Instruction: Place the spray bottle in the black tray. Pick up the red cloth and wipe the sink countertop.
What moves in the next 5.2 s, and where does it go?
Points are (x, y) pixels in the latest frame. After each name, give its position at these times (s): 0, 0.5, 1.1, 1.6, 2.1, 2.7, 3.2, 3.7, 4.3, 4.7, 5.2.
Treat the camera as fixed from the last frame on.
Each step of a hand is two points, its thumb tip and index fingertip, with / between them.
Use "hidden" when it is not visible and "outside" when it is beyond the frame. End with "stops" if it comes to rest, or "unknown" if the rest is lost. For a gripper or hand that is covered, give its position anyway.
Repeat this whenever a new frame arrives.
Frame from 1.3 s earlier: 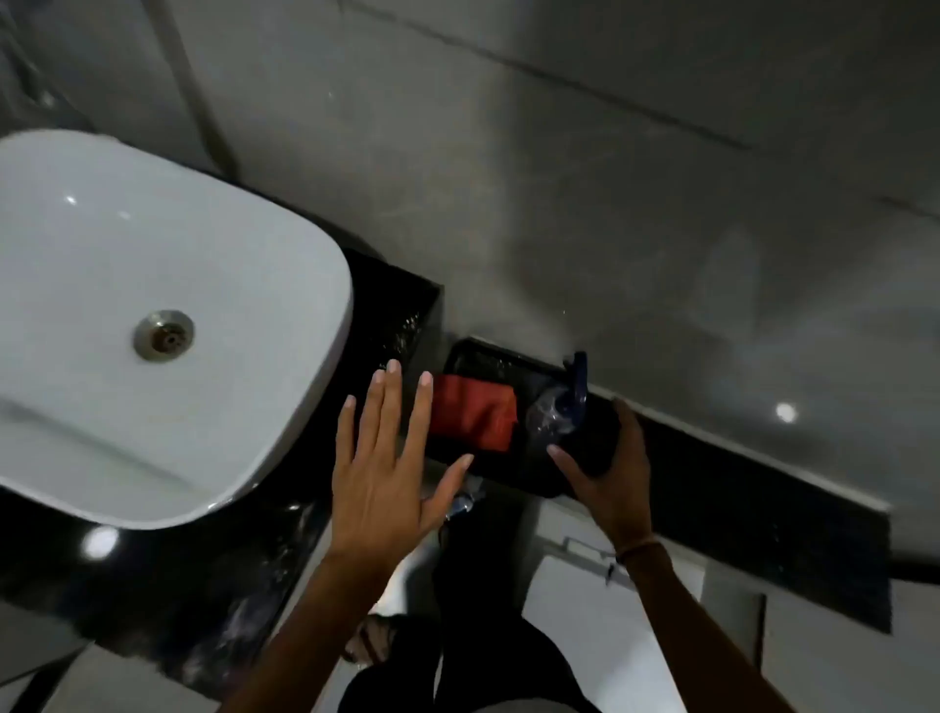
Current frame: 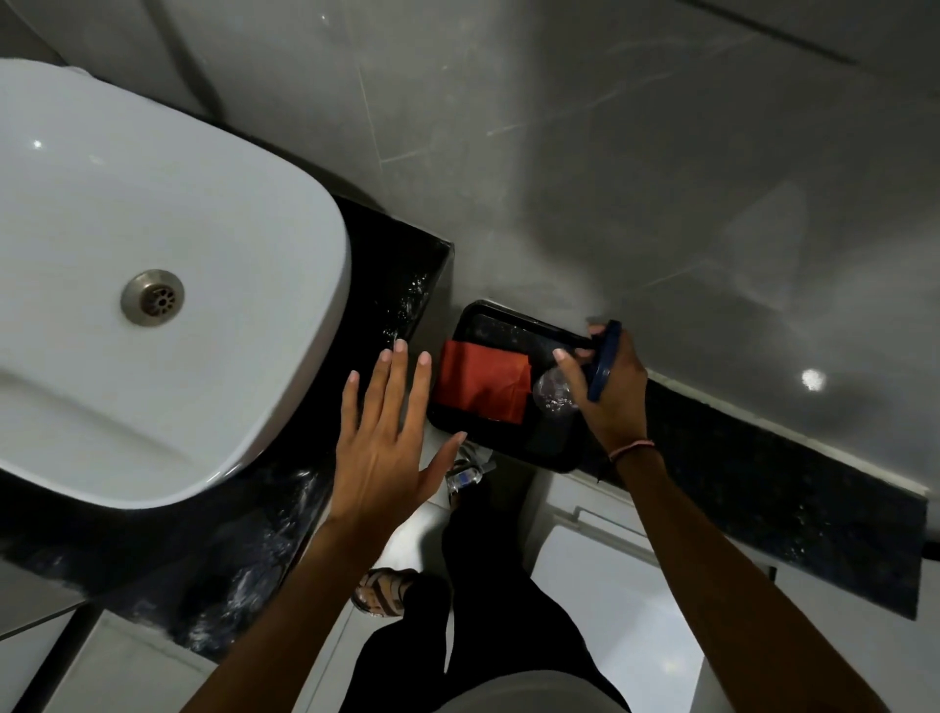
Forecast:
red cloth: (483, 382) (483, 382) (505, 395) (477, 329) (403, 255) hidden hidden (315, 419) (196, 592) (234, 562) outside
left hand: (457, 430)/(412, 358) (484, 374)/(494, 326) (513, 394)/(513, 380) (179, 335)/(142, 273) (116, 402)/(112, 365) (127, 419)/(125, 356) (123, 420)/(125, 356) (117, 418)/(112, 352) (272, 612)/(245, 556) (293, 579)/(267, 519) outside
right hand: (556, 352)/(586, 335) (588, 459)/(629, 420) (562, 431)/(525, 429) (510, 295)/(474, 286) (391, 270)/(416, 227) (346, 356)/(356, 326) (367, 329)/(373, 286) (321, 413)/(332, 369) (239, 362)/(260, 348) (94, 394)/(159, 367) (78, 413)/(158, 360)

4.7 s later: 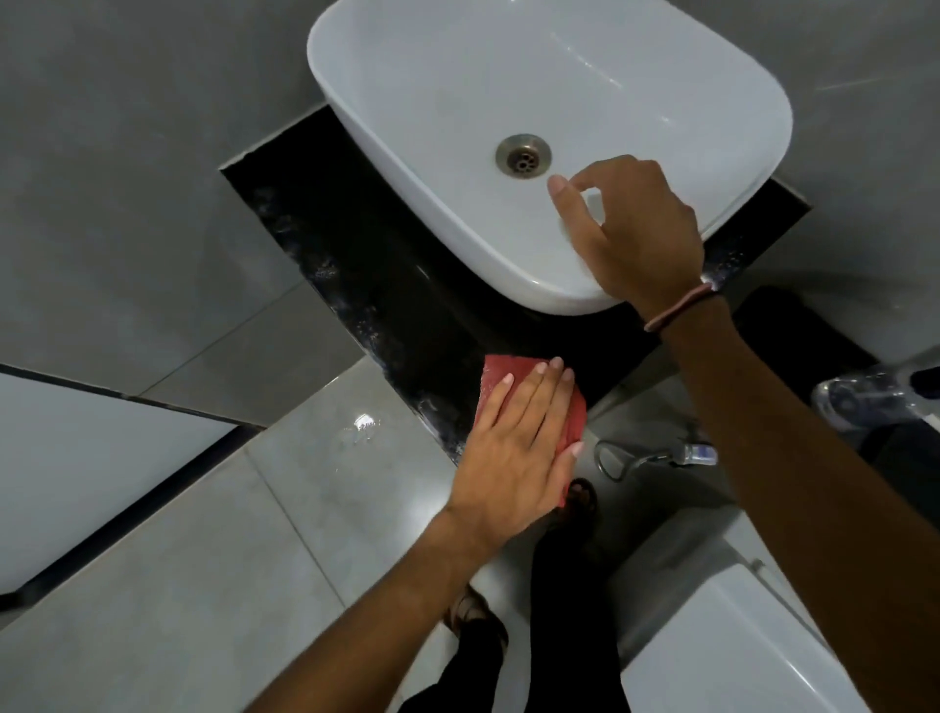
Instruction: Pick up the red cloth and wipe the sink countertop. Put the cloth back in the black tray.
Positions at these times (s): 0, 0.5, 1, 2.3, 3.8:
red cloth: (529, 400) (300, 203) (463, 364) (458, 419) (830, 324)
left hand: (574, 442)/(560, 379) (315, 215)/(320, 172) (515, 420)/(500, 346) (505, 445)/(477, 392) (813, 367)/(826, 348)
right hand: (559, 174)/(571, 190) (536, 186)/(566, 186) (531, 189)/(562, 191) (538, 190)/(565, 185) (836, 307)/(838, 279)

